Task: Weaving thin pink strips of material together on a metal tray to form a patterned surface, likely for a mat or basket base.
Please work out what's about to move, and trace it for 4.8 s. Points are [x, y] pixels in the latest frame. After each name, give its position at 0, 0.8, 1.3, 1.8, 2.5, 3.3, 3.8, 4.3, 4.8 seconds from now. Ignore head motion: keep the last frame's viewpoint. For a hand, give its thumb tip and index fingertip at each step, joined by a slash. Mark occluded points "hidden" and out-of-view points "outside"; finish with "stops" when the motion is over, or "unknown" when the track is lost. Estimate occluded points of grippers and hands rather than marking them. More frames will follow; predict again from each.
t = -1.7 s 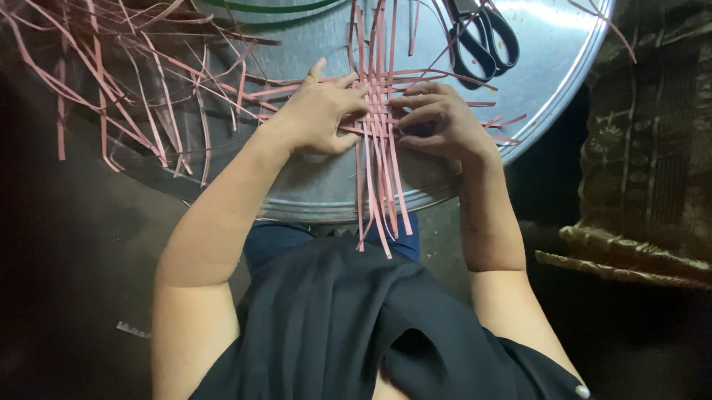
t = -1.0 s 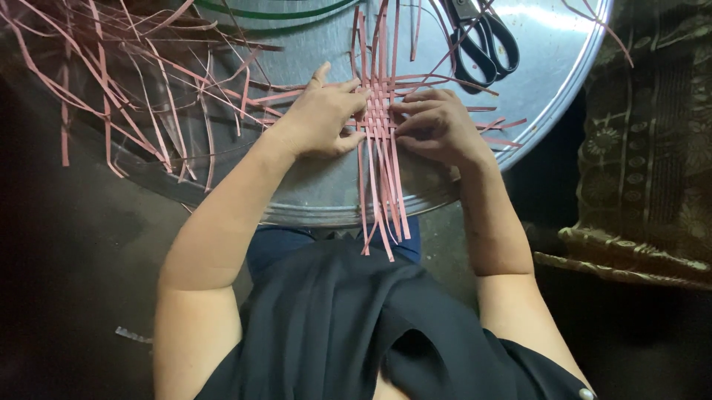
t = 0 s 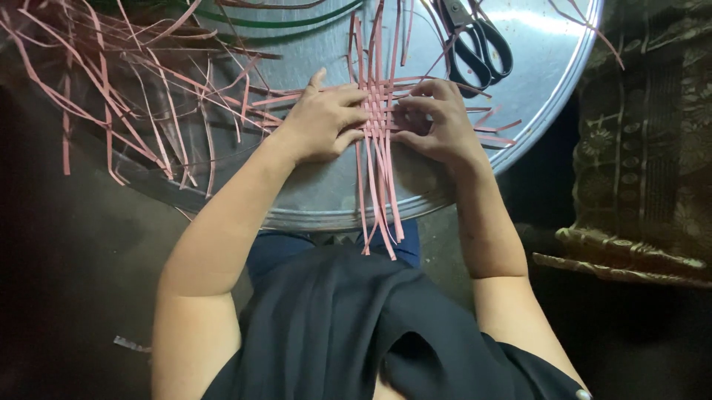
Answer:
left hand: [362, 135]/[370, 120] [368, 136]/[367, 121] [366, 135]/[367, 120] [359, 111]/[367, 109] [365, 87]/[357, 80] [365, 89]/[357, 83] [356, 84]/[354, 82] [356, 111]/[349, 102] [352, 114]/[349, 110]
right hand: [392, 138]/[396, 109] [389, 137]/[388, 105] [401, 104]/[399, 90] [390, 98]/[391, 82] [387, 95]/[390, 81] [391, 98]/[392, 84] [380, 95]/[378, 90] [376, 98]/[373, 92] [373, 99]/[371, 92]

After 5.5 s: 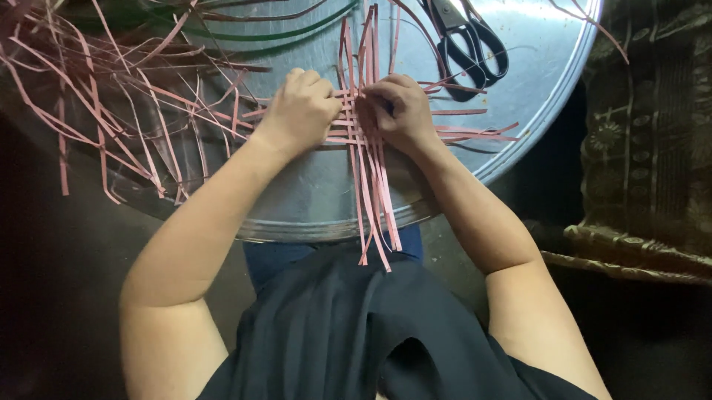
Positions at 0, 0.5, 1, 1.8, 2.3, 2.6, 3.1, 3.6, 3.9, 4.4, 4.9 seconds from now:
left hand: [321, 108]/[324, 113] [340, 113]/[324, 105] [349, 115]/[330, 111] [343, 101]/[326, 117] [360, 122]/[334, 117] [352, 126]/[341, 116] [344, 129]/[339, 106] [347, 126]/[343, 103] [378, 132]/[363, 88] [376, 146]/[367, 98] [367, 133]/[368, 96]
right hand: [369, 98]/[363, 92] [383, 98]/[370, 84] [378, 98]/[367, 88] [375, 99]/[369, 90] [372, 100]/[365, 89] [372, 100]/[365, 89] [369, 101]/[366, 88] [366, 100]/[366, 89] [373, 102]/[369, 91] [382, 103]/[386, 114] [391, 109]/[388, 80]

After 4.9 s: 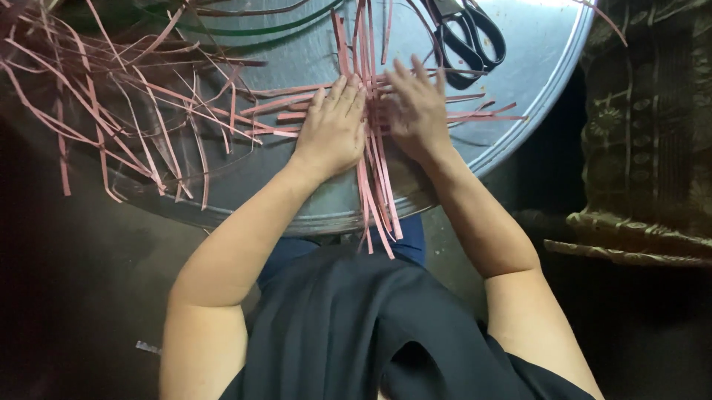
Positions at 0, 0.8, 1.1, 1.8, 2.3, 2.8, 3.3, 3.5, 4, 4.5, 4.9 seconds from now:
woven pink strip mat: [366, 111] [364, 113] [362, 108] [359, 108] [361, 108] [361, 113] [345, 115] [352, 114] [353, 112] [359, 108] [354, 98]
left hand: [364, 124]/[364, 88] [368, 122]/[368, 86] [362, 116]/[362, 87] [357, 119]/[350, 77] [357, 109]/[348, 71] [353, 111]/[349, 78] [362, 124]/[355, 85] [367, 126]/[361, 84] [373, 125]/[366, 86] [374, 118]/[362, 82] [363, 107]/[356, 80]
right hand: [387, 99]/[383, 70] [405, 103]/[415, 74] [414, 96]/[414, 88] [369, 82]/[367, 78] [369, 88]/[367, 81] [367, 93]/[365, 84] [320, 66]/[310, 59] [186, 61]/[172, 66] unknown

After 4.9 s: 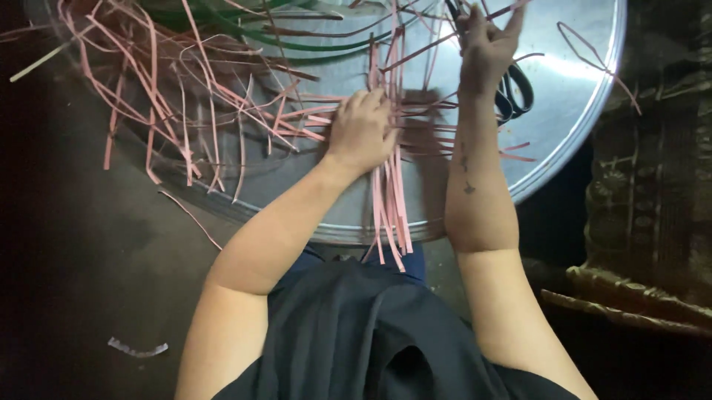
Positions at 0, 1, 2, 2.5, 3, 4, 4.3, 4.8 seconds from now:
single long pink strip: [467, 30] [446, 41] [465, 44] [471, 45] [465, 45] [473, 99] [476, 97] [467, 85]
left hand: [394, 129]/[390, 104] [380, 97]/[380, 77] [383, 97]/[371, 110] [383, 95]/[381, 101] [383, 97]/[380, 99] [386, 110]/[383, 85] [387, 114]/[391, 94] [386, 114]/[388, 93]
right hand: [475, 12]/outside [437, 28]/outside [501, 16]/outside [541, 27]/[590, 47] [629, 54]/[669, 107] [422, 83]/[423, 87] [422, 76]/[430, 85] [425, 66]/[425, 70]

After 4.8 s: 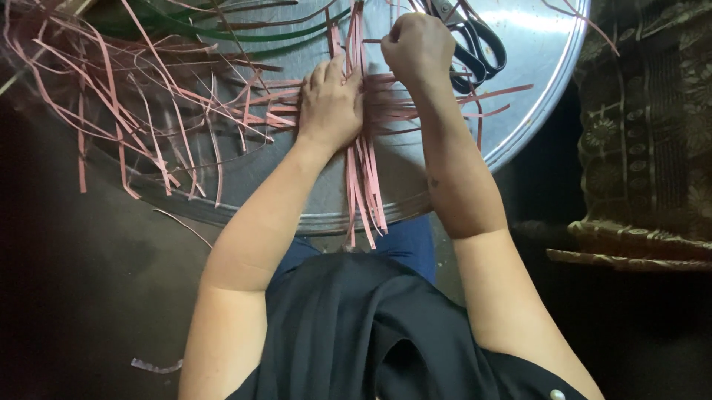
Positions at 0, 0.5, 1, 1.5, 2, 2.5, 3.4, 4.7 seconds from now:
single long pink strip: [439, 53] [438, 52] [438, 53] [442, 55] [448, 59] [448, 61] [445, 72] [444, 57]
left hand: [359, 93]/[359, 71] [354, 101]/[361, 69] [356, 97]/[360, 71] [360, 94]/[358, 75] [361, 95]/[358, 75] [361, 96]/[358, 77] [347, 65]/[356, 53] [348, 50]/[349, 47]
right hand: [394, 38]/[395, 43] [379, 32]/[385, 44] [386, 34]/[383, 41] [379, 32]/[380, 38] [379, 41]/[379, 48] [378, 45]/[381, 55] [376, 57]/[384, 61] [370, 62]/[378, 71]

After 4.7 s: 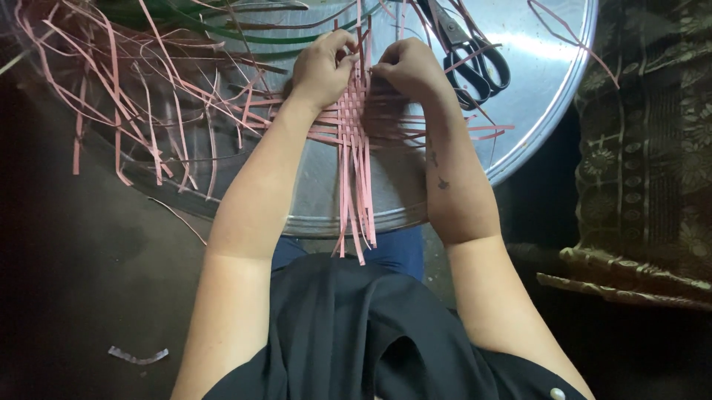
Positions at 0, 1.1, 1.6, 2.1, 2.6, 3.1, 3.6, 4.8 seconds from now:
single long pink strip: [447, 70] [440, 70] [435, 64] [441, 60] [438, 58] [435, 63] stops
left hand: [354, 55]/[355, 52] [350, 75]/[344, 64] [347, 74]/[348, 59] [340, 76]/[350, 61] [338, 75]/[352, 59] [337, 72]/[357, 49] [330, 50]/[335, 51] [332, 81]/[339, 42]
right hand: [375, 68]/[382, 78] [369, 70]/[375, 77] [361, 72]/[367, 71] [374, 78]/[371, 68] [373, 73]/[365, 69] [376, 77]/[361, 79] stops

